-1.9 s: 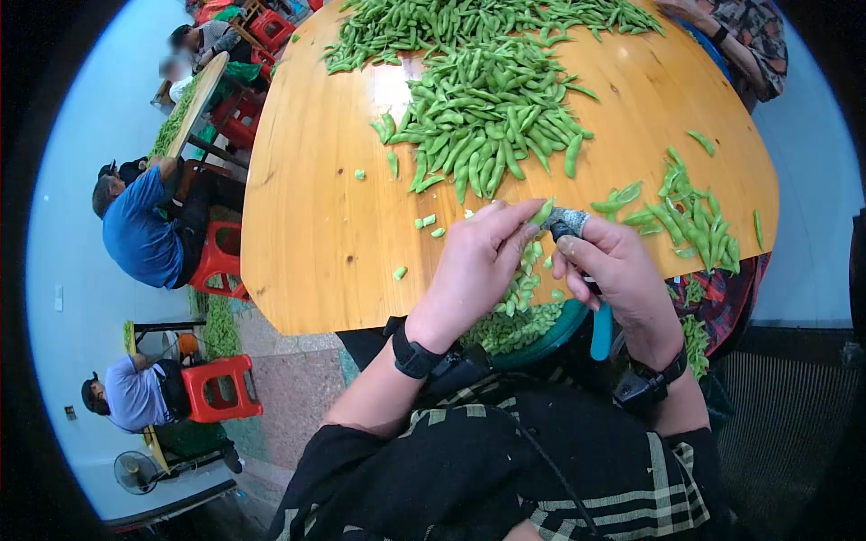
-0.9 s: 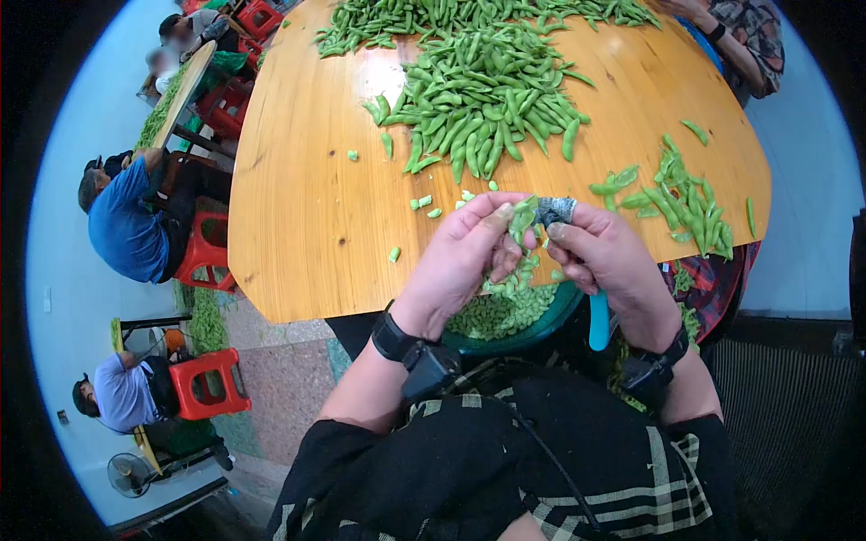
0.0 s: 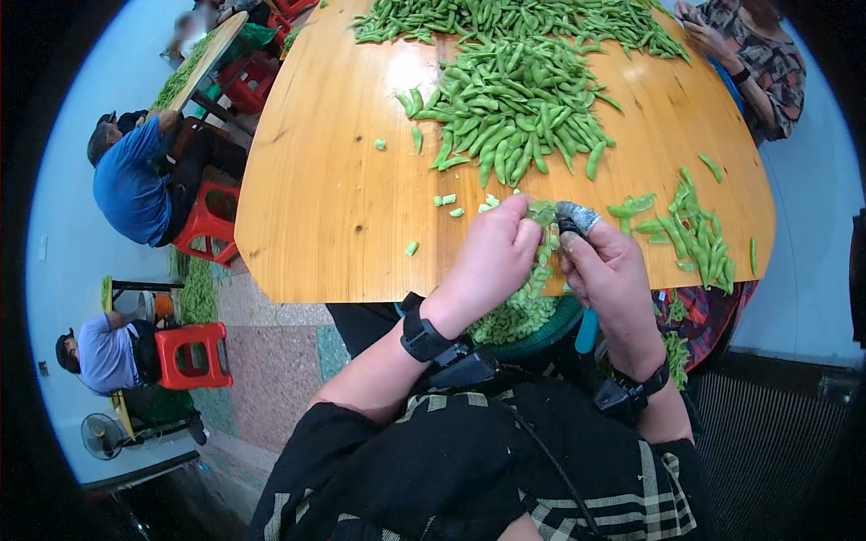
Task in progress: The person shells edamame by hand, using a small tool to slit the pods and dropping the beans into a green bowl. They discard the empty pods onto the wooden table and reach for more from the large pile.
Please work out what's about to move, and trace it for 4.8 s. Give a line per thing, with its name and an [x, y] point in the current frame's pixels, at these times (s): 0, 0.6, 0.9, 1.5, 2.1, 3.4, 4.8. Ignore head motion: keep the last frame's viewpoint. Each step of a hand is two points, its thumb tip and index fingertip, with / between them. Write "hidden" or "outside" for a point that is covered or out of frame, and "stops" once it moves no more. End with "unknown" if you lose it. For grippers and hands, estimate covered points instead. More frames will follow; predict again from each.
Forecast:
small knife with teal handle: [585, 287] [660, 272] [662, 275] [630, 276] [589, 289] [638, 273] [581, 294]
green edamame pod: [543, 215] [645, 225] hidden hidden hidden hidden hidden
green edamame pod: hidden hidden hidden [495, 184] [541, 214] [621, 206] hidden
left hand: [526, 220]/[531, 226] [487, 266]/[506, 257] [461, 219]/[463, 204] [493, 187]/[496, 173] [538, 224]/[544, 202] [494, 233]/[516, 224] [526, 230]/[537, 198]
right hand: [564, 238]/[551, 232] [655, 225]/[648, 218] [662, 221]/[651, 213] [623, 223]/[606, 196] [560, 240]/[553, 247] [630, 223]/[621, 204] [550, 243]/[546, 258]

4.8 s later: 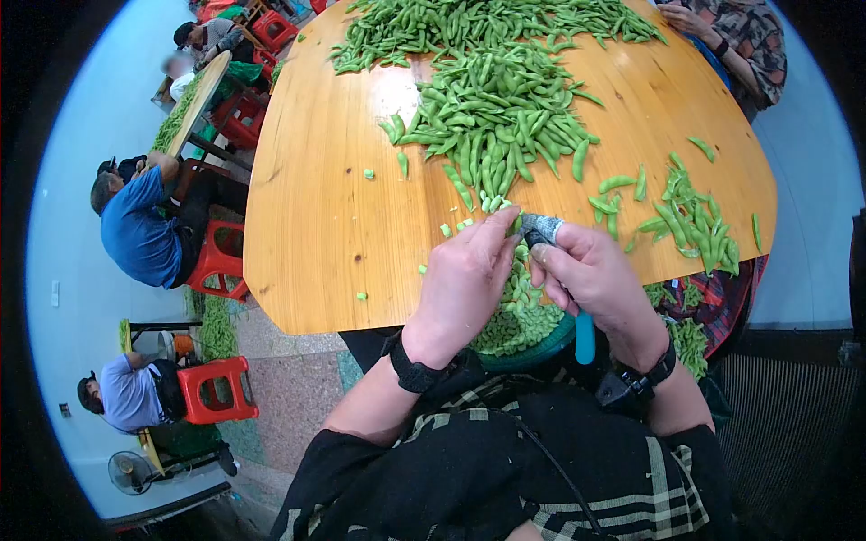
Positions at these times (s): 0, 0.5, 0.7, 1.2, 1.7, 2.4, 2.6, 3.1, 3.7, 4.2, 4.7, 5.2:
small knife with teal handle: [574, 300] [571, 301] [574, 301] [602, 281] [640, 281] [577, 310] [573, 310] [577, 294] [569, 289] [659, 274] [616, 284] [573, 286]
green edamame pod: [517, 222] [514, 225] [515, 224] [552, 215] [605, 233] hidden hidden hidden hidden hidden hidden hidden
green edamame pod: [459, 187] [459, 187] [459, 187] [459, 187] [460, 195] [524, 235] [521, 233] [522, 221] [513, 229] [637, 195] hidden hidden
green edamame pod: hidden hidden hidden hidden hidden hidden hidden hidden hidden hidden [512, 183] [507, 209]
left hand: [512, 243]/[517, 210] [514, 244]/[518, 221] [516, 234]/[520, 217] [490, 251]/[500, 230] [453, 205]/[459, 190] [523, 251]/[524, 227] [519, 249]/[521, 227] [520, 230]/[523, 214] [500, 235]/[519, 225] [490, 178]/[479, 177] [501, 206]/[496, 202] [506, 234]/[513, 198]
right hand: [537, 253]/[534, 269] [539, 245]/[533, 254] [537, 245]/[523, 247] [576, 229]/[562, 220] [629, 227]/[615, 208] [544, 256]/[539, 266] [542, 254]/[532, 261] [543, 245]/[529, 239] [540, 258]/[527, 244] [645, 228]/[637, 215] [597, 226]/[578, 211] [532, 230]/[521, 237]

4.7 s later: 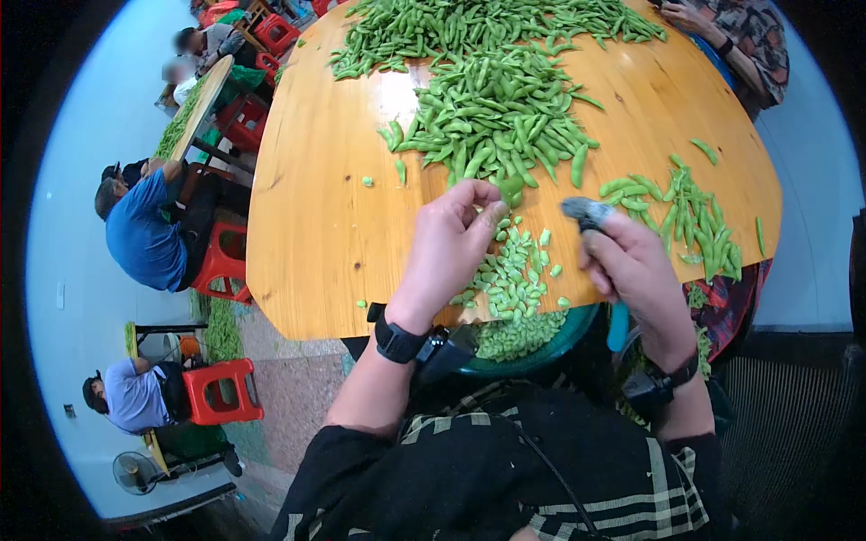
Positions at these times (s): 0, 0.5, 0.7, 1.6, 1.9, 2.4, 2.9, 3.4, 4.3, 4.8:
small knife with teal handle: [613, 293] [568, 297] [553, 304] [563, 294] [548, 295] [625, 278] [598, 325] [571, 293] [565, 318] [555, 292]
green edamame pod: [509, 191] [502, 218] [497, 218] [499, 211] [488, 218] [589, 203] hidden hidden hidden hidden
green edamame pod: hidden hidden hidden hidden hidden hidden [530, 260] [519, 265] [512, 258] [504, 257]
left hand: [497, 214]/[492, 210] [502, 243]/[508, 207] [496, 238]/[498, 202] [507, 214]/[516, 200] [487, 215]/[512, 221] [454, 254]/[475, 235] [522, 273]/[527, 255] [525, 270]/[522, 254] [514, 271]/[514, 234] [502, 254]/[522, 236]
right hand: [594, 235]/[575, 219] [527, 241]/[516, 248] [516, 241]/[505, 245] [521, 231]/[517, 241] [510, 234]/[494, 232] [608, 214]/[595, 212] [566, 282]/[551, 279] [548, 283]/[539, 271] [532, 279]/[527, 278] [529, 279]/[518, 277]

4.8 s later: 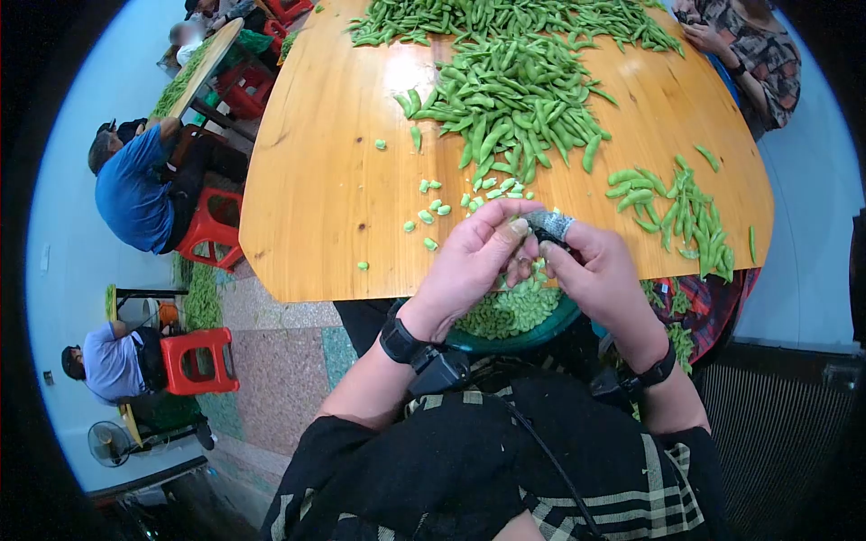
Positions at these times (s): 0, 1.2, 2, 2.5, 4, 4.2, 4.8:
small knife with teal handle: [567, 265] [610, 256] [604, 292] [590, 300] [599, 263] [659, 255] [597, 273]
green edamame pod: hidden [506, 177] [555, 216] [543, 233] [556, 237] [624, 224] [637, 226]
left hand: [521, 222]/[539, 208] [500, 194]/[491, 180] [557, 232]/[565, 209] [545, 228]/[547, 215] [542, 240]/[563, 219] [523, 243]/[539, 224] [520, 193]/[526, 177]
right hand: [543, 249]/[532, 247] [602, 217]/[590, 214] [579, 237]/[568, 241] [558, 248]/[552, 254] [574, 231]/[573, 224] [643, 221]/[644, 218] [567, 220]/[560, 235]

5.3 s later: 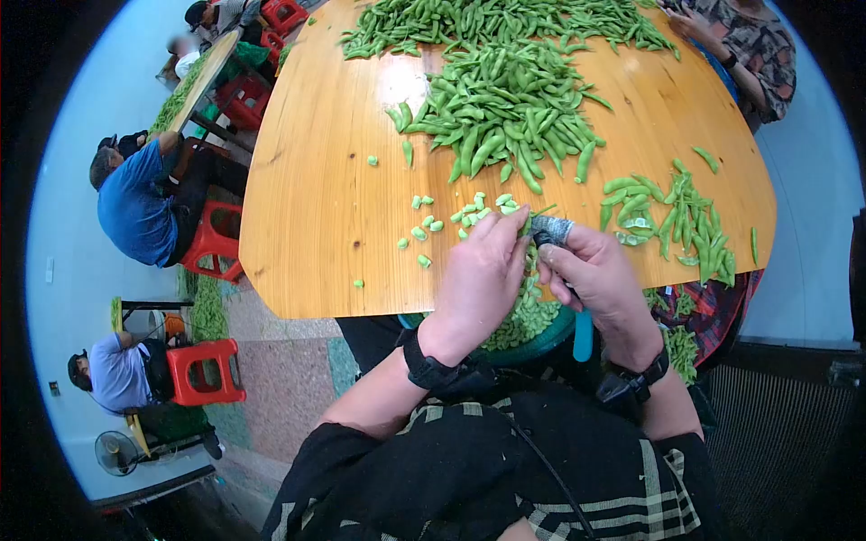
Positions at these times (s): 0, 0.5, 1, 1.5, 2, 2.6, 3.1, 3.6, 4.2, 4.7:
small knife with teal handle: [575, 300] [574, 303] [566, 272] [553, 287] [584, 296] [578, 303] [575, 283] [569, 262] [592, 282] [585, 302]
green edamame pod: [532, 219] [523, 228] [525, 223] [519, 231] [522, 219] [526, 226] [523, 217] [530, 223] [543, 201] [528, 208]
left hand: [522, 244]/[527, 208] [511, 230]/[527, 215] [513, 230]/[529, 210] [515, 215]/[525, 207] [523, 239]/[525, 205] [523, 245]/[533, 218] [508, 211]/[524, 203] [521, 221]/[520, 229] [512, 237]/[516, 223] [525, 236]/[531, 221]
right hand: [542, 249]/[535, 257] [546, 246]/[536, 252] [545, 254]/[533, 236] [546, 278]/[532, 256] [556, 245]/[542, 249] [550, 246]/[542, 254] [545, 241]/[529, 232] [536, 245]/[548, 244] [561, 219]/[562, 230] [555, 244]/[544, 256]

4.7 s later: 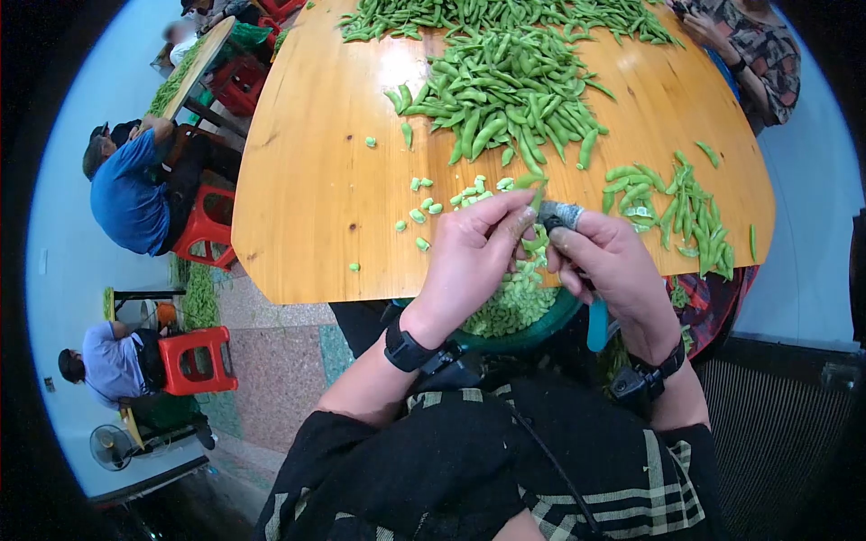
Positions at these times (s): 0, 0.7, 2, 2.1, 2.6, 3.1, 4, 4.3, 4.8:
small knife with teal handle: [589, 288] [581, 287] [610, 292] [592, 290] [590, 261] [595, 245] [671, 241] [591, 281] [589, 295]
green edamame pod: [533, 191] [538, 191] [638, 158] [638, 158] [638, 158] hidden hidden hidden hidden
heap of shelled beans: [495, 223] [495, 223] [495, 223] [495, 223] [495, 223] [531, 237] stops
green edamame pod: hidden hidden hidden hidden hidden hidden [453, 161] [526, 208] [537, 218]
left hand: [529, 220]/[534, 205] [524, 224]/[529, 195] [538, 250]/[544, 234] [552, 257]/[564, 225] [392, 231]/[358, 198] [514, 251]/[528, 214] [444, 174]/[448, 162] [525, 227]/[534, 199] [529, 239]/[541, 198]
right hand: [559, 228]/[547, 240] [549, 224]/[546, 238] [579, 251]/[570, 241] [560, 253]/[557, 249] [572, 245]/[573, 234] [571, 229]/[579, 222] [670, 220]/[669, 203] [560, 235]/[548, 238] [554, 251]/[548, 258]

